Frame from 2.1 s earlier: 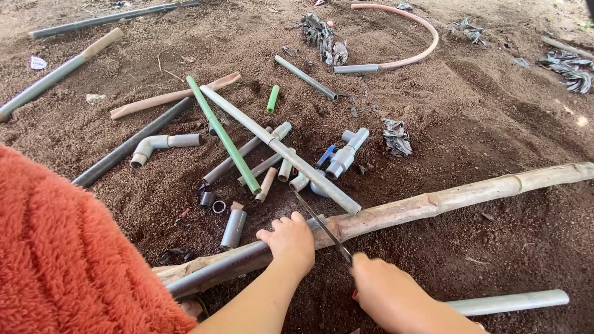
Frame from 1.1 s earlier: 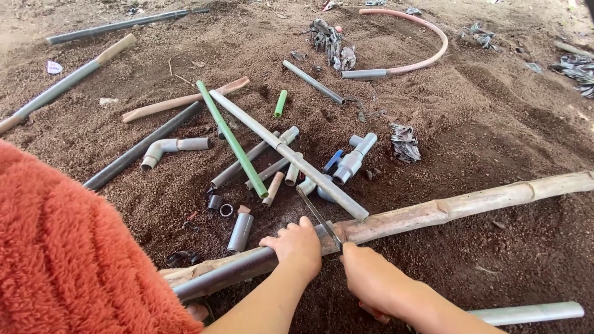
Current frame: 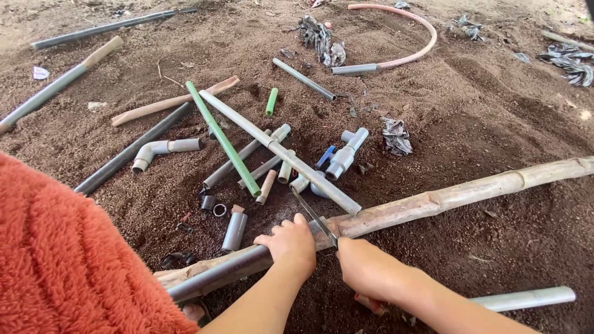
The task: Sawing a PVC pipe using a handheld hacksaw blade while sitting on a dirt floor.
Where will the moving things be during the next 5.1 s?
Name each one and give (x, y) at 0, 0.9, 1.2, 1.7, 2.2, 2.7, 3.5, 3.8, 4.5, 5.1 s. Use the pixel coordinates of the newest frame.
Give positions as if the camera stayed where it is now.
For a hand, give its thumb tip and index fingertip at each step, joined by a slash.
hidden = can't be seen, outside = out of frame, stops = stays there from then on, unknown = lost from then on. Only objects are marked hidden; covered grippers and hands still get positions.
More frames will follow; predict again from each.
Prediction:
hacksaw blade: (315, 216) (330, 232) (313, 215) (321, 223) (333, 237) (320, 227) (312, 209) (326, 233) (322, 230) (315, 218)
right hand: (351, 270)/(354, 279) (371, 275)/(381, 296) (337, 250)/(346, 271) (351, 265)/(362, 286) (365, 285)/(375, 298) (361, 291)/(356, 285) (339, 264)/(344, 264) (353, 290)/(356, 294) (354, 290)/(356, 289) (345, 268)/(349, 275)

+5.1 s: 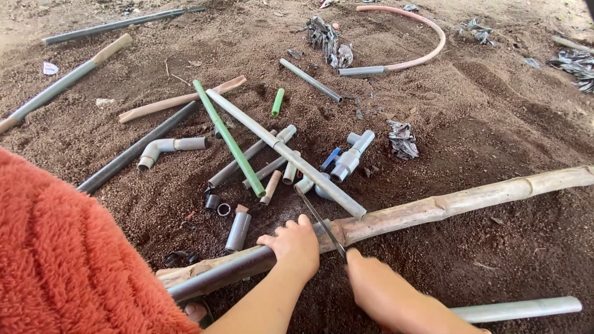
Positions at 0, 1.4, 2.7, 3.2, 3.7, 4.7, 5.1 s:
hacksaw blade: (321, 222) (342, 247) (343, 246) (336, 241) (327, 228) (322, 219) (344, 250)
right hand: (351, 273)/(355, 280) (372, 318)/(381, 317) (369, 311)/(378, 317) (363, 300)/(371, 303) (351, 277)/(359, 287) (346, 263)/(354, 277) (379, 304)/(375, 317)

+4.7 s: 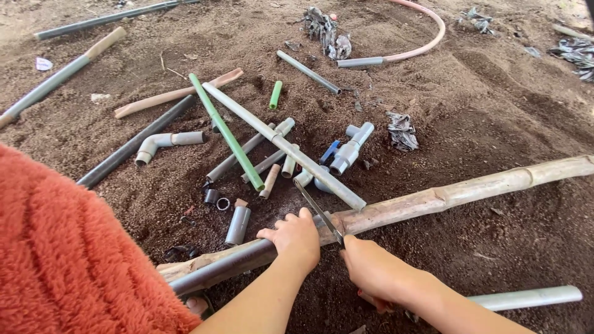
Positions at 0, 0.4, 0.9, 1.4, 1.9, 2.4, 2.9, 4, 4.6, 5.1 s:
hacksaw blade: (319, 212) (341, 243) (331, 231) (317, 211) (323, 217) (340, 240) (347, 249) (328, 227) (332, 232) (320, 216)
right hand: (344, 256)/(352, 270) (376, 297)/(373, 309) (358, 289)/(364, 291) (341, 257)/(347, 269) (347, 265)/(359, 276) (366, 293)/(372, 300) (391, 309)/(396, 318) (358, 288)/(365, 287) (361, 294)/(370, 288) (351, 270)/(356, 275)

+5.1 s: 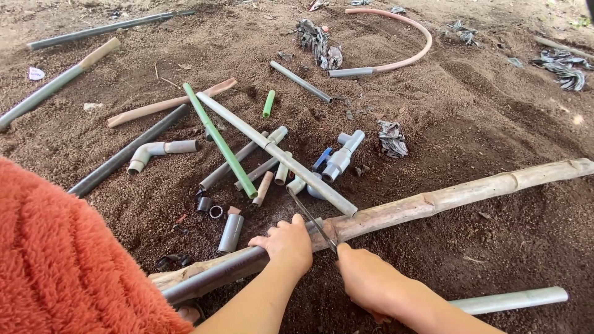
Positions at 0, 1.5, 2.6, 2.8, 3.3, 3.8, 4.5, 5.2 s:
hacksaw blade: (313, 220) (337, 248) (334, 243) (327, 236) (334, 245) (332, 242) (339, 249) (337, 247)
right hand: (344, 273)/(349, 277) (382, 311)/(389, 314) (359, 298)/(368, 307) (355, 291)/(364, 294) (366, 307)/(375, 309) (356, 296)/(363, 300) (382, 310)/(392, 312) (365, 307)/(377, 312)

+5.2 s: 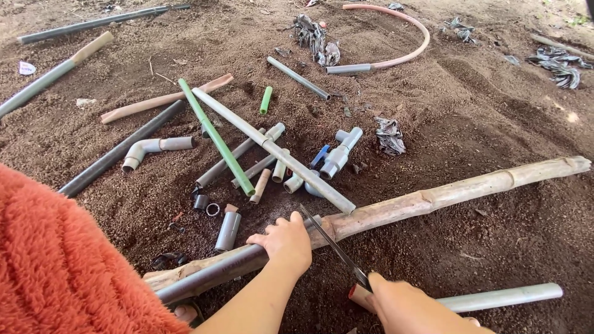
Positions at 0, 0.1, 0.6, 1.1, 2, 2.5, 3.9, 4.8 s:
hacksaw blade: (334, 245) (321, 231) (335, 246) (333, 245) (308, 217) (327, 244) (324, 237) (308, 217)
right hand: (362, 304)/(374, 310) (349, 286)/(359, 288) (372, 302)/(378, 308) (377, 305)/(381, 308) (334, 262)/(343, 273) (357, 299)/(354, 309) (363, 322)/(352, 263) (346, 264)/(328, 232)

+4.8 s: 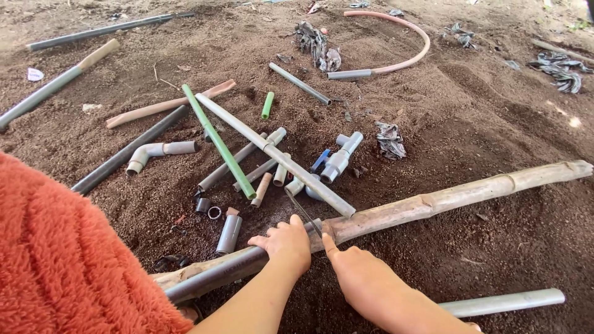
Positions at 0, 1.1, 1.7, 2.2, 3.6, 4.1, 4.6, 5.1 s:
hacksaw blade: (309, 219) (317, 228) (314, 224) (331, 245) (328, 241) (326, 239) (319, 230) (327, 241)
right hand: (347, 266)/(330, 235) (355, 290)/(339, 244) (354, 282)/(337, 242) (382, 309)/(355, 273) (358, 298)/(353, 270) (352, 296)/(345, 265) (353, 292)/(340, 248) (352, 276)/(354, 294)

